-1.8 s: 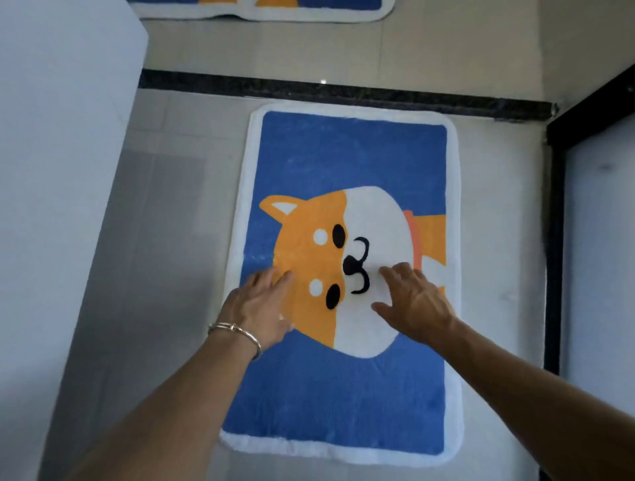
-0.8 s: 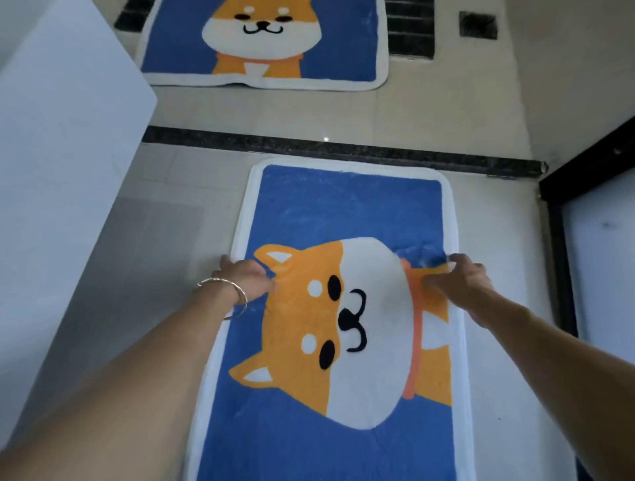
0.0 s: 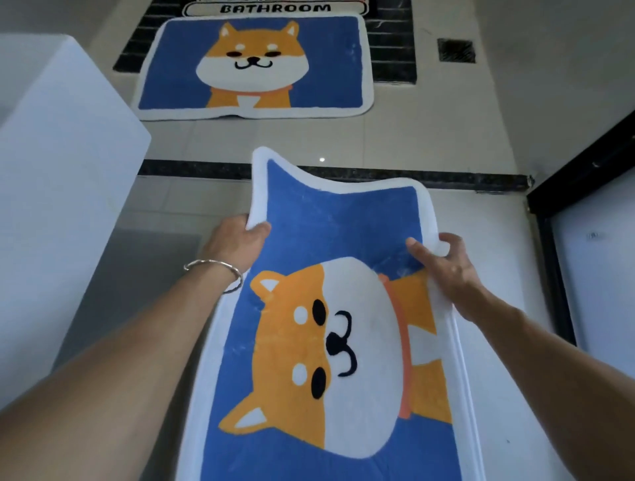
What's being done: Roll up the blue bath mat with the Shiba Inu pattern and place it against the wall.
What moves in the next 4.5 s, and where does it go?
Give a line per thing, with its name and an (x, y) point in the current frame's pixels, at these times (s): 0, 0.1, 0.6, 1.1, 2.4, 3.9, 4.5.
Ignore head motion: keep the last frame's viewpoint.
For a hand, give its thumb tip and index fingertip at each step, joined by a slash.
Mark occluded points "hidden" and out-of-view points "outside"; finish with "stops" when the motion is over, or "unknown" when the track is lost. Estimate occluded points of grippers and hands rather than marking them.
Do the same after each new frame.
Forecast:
blue Shiba Inu bath mat: (335, 339) (336, 337) (334, 342) (334, 355) (326, 376) (329, 396) (334, 393)
left hand: (265, 220)/(261, 233) (264, 209)/(267, 197) (214, 236)/(232, 230) (285, 274)/(311, 211) (319, 268)/(319, 258) (280, 254)/(331, 234) (260, 283)/(312, 260)
right hand: (408, 238)/(434, 237) (412, 221)/(426, 225) (430, 190)/(457, 157) (340, 260)/(342, 254) (326, 317)/(321, 267) (392, 267)/(374, 255) (394, 292)/(381, 291)

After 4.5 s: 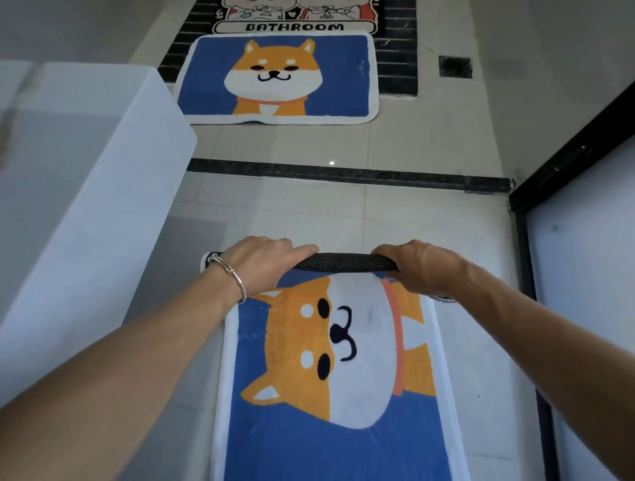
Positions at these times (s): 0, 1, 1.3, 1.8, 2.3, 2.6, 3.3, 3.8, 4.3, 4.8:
blue Shiba Inu bath mat: (335, 339) (344, 343) (344, 345) (341, 344) (344, 349) (344, 348) (345, 351) (344, 353) stops
left hand: (281, 253)/(321, 238) (285, 249)/(270, 238) (285, 263)/(330, 244) (281, 262)/(301, 256) (331, 263)/(337, 253) (325, 257)/(333, 251) (346, 282)/(334, 266) (327, 283)/(315, 282) (331, 308)/(330, 278) (323, 273)/(338, 258)
right hand: (385, 265)/(376, 265) (403, 261)/(411, 245) (421, 281)/(389, 245) (381, 284)/(359, 240) (376, 267)/(360, 255) (388, 261)/(375, 253) (358, 281)/(373, 274) (371, 269)/(366, 261) (380, 284)/(371, 276) (387, 278)/(370, 268)

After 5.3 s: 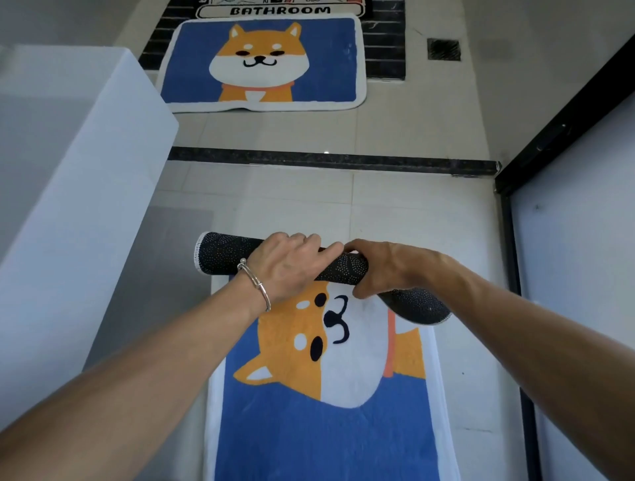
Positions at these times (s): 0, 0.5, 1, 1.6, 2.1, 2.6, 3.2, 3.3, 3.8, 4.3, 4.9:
blue Shiba Inu bath mat: (329, 331) (333, 337) (329, 338) (330, 334) (331, 337) (336, 336) (343, 332) (344, 332) (338, 341) (341, 351) (341, 360)
left hand: (294, 255)/(318, 250) (311, 292)/(326, 262) (306, 267)/(323, 250) (296, 270)/(308, 257) (314, 287)/(312, 260) (308, 286)/(312, 261) (320, 286)/(325, 266) (323, 287)/(327, 267) (323, 297)/(327, 287) (321, 323)/(330, 279) (329, 336)/(325, 293)
right hand: (354, 293)/(344, 249) (358, 263)/(350, 256) (357, 287)/(348, 266) (353, 316)/(343, 266) (348, 310)/(343, 269) (353, 299)/(349, 272) (358, 305)/(345, 269) (361, 304)/(347, 274) (368, 309)/(358, 300) (346, 338)/(339, 289) (345, 354)/(339, 293)

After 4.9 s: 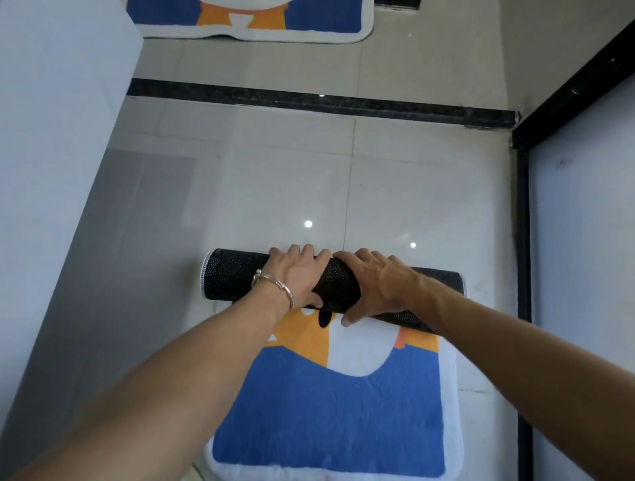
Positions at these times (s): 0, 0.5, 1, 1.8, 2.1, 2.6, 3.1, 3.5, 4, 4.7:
blue Shiba Inu bath mat: (335, 322) (334, 333) (338, 344) (335, 318) (332, 300) (331, 304) (336, 272) (335, 281) (335, 296) (333, 329)
left hand: (323, 297)/(320, 253) (315, 310)/(325, 261) (306, 314)/(323, 269) (303, 287)/(314, 262) (297, 286)/(310, 263) (316, 310)/(328, 245) (320, 274)/(323, 227) (309, 285)/(323, 229) (311, 314)/(320, 256) (321, 341)/(327, 289)
right hand: (341, 316)/(336, 252) (346, 306)/(334, 267) (338, 339)/(326, 274) (345, 300)/(338, 262) (339, 306)/(331, 249) (339, 307)/(342, 258) (354, 268)/(356, 235) (346, 295)/(352, 238) (346, 324)/(349, 256) (353, 353)/(344, 288)

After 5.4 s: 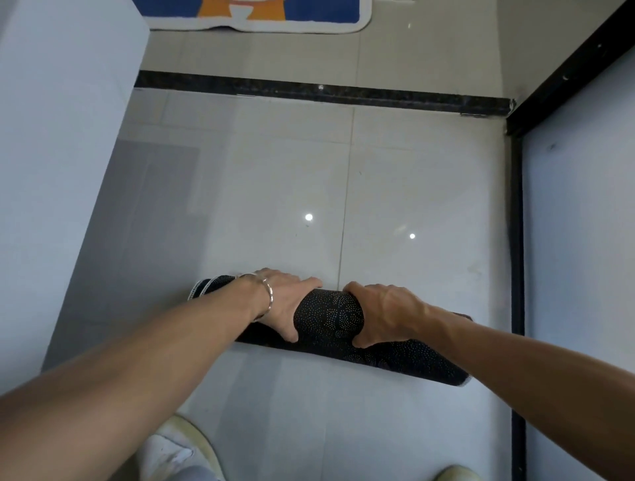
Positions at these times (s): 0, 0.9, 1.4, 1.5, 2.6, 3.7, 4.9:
blue Shiba Inu bath mat: (329, 325) (347, 2) outside hidden outside outside (158, 105)
left hand: (297, 341)/(317, 289) outside unknown
right hand: (351, 342)/(345, 294) outside unknown

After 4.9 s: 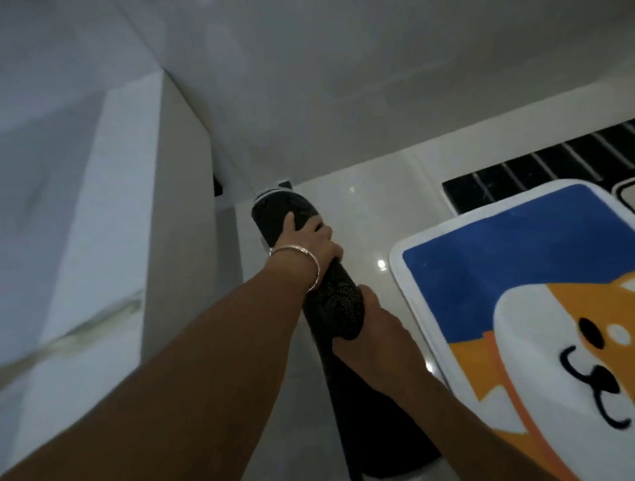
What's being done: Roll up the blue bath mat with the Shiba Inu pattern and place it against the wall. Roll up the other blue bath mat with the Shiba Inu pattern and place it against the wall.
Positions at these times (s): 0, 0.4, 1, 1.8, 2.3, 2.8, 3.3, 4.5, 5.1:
blue Shiba Inu bath mat: (339, 315) (292, 318) (286, 290) (283, 272) (265, 282) stops
blue Shiba Inu bath mat: (566, 362) (566, 362) (566, 362) (566, 362) (566, 362) (566, 362) (566, 362) (592, 376) (546, 337)
left hand: (313, 273)/(337, 250) (267, 268)/(265, 229) (289, 267)/(252, 242) (300, 253)/(260, 227) (374, 245)/(349, 206) (507, 317)/(475, 269) outside outside (572, 401)/(564, 393)
right hand: (332, 331)/(351, 286) (267, 322)/(286, 285) (265, 318)/(285, 285) (269, 343)/(310, 285) (335, 315)/(362, 278) (512, 354)/(544, 320) outside outside outside

